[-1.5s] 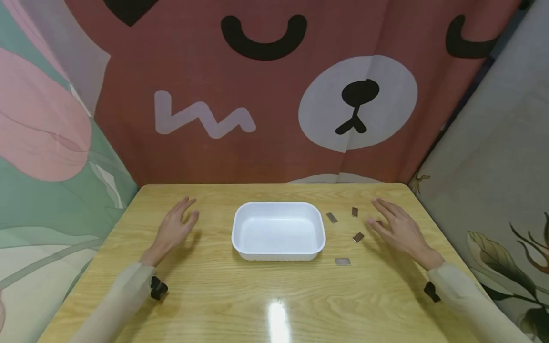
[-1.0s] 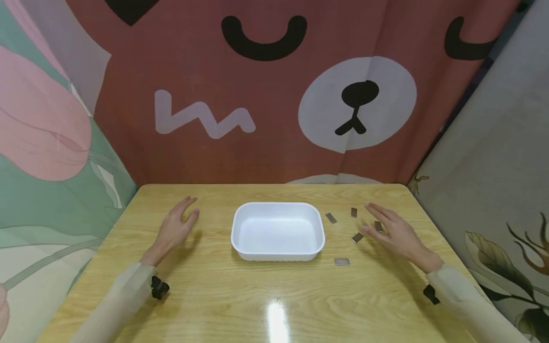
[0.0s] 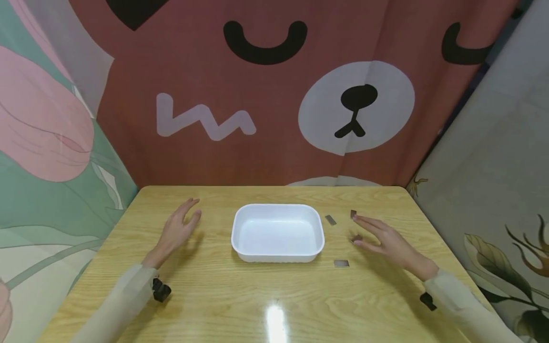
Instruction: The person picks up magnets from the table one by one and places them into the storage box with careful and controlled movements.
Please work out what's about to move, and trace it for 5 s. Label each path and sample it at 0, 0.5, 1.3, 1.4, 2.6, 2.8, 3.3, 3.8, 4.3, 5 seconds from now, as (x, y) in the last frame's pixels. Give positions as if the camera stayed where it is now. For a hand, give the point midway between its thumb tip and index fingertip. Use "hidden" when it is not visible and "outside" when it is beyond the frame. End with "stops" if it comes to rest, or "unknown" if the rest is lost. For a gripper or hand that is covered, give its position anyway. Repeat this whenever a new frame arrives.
left hand: (201, 206) (201, 206) (205, 207) (206, 207) (212, 209) (213, 209) (216, 211) (219, 213) (222, 215) (229, 219)
right hand: (359, 232) (356, 237) (351, 243) (351, 244) (345, 255) (345, 256) (344, 258) (343, 261) stops

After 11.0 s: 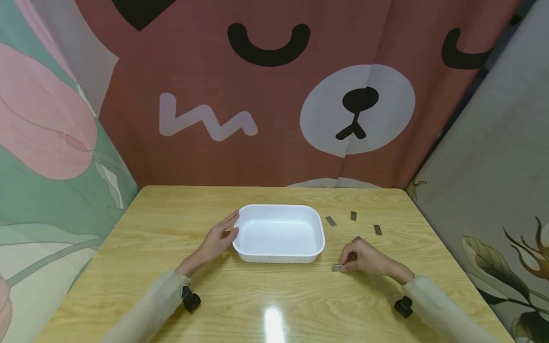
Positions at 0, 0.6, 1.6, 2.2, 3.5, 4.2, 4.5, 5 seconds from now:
small flat gray rectangular magnet: (337, 268) (337, 267) (334, 257) (334, 252) (329, 247) (323, 244) (319, 243) (314, 242)
right hand: (342, 270) (342, 269) (341, 260) (342, 256) (337, 249) (331, 246) (328, 246) (322, 245)

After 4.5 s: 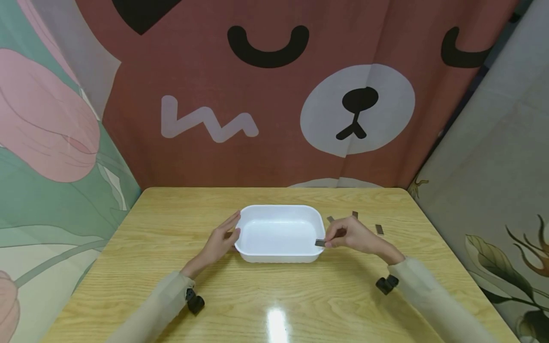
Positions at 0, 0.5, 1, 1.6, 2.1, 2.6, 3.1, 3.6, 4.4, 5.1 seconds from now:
small flat gray rectangular magnet: (320, 243) (315, 242) (309, 243) (302, 243) (297, 243) (290, 243) (287, 245) (284, 246) (279, 246) (274, 247)
right hand: (329, 245) (323, 244) (317, 244) (309, 244) (304, 245) (298, 245) (294, 246) (291, 248) (286, 247) (281, 249)

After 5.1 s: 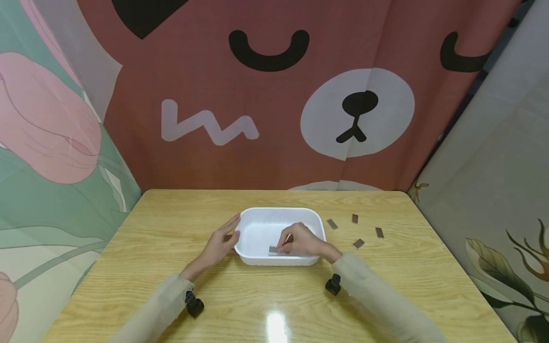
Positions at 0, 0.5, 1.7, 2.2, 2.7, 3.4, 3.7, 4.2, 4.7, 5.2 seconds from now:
small flat gray rectangular magnet: (274, 250) (269, 250) (261, 252) (258, 252) (255, 252) stops
right hand: (280, 251) (276, 252) (268, 253) (265, 253) (261, 253) stops

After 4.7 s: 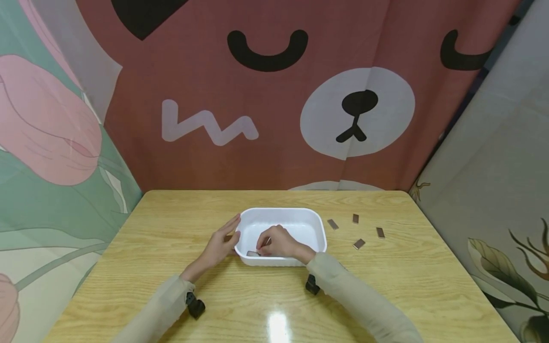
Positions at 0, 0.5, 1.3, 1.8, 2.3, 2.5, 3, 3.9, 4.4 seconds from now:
right hand: (259, 252) (261, 250) (262, 246) (261, 247) (264, 247) (265, 247) (268, 246) (273, 246) (276, 245)

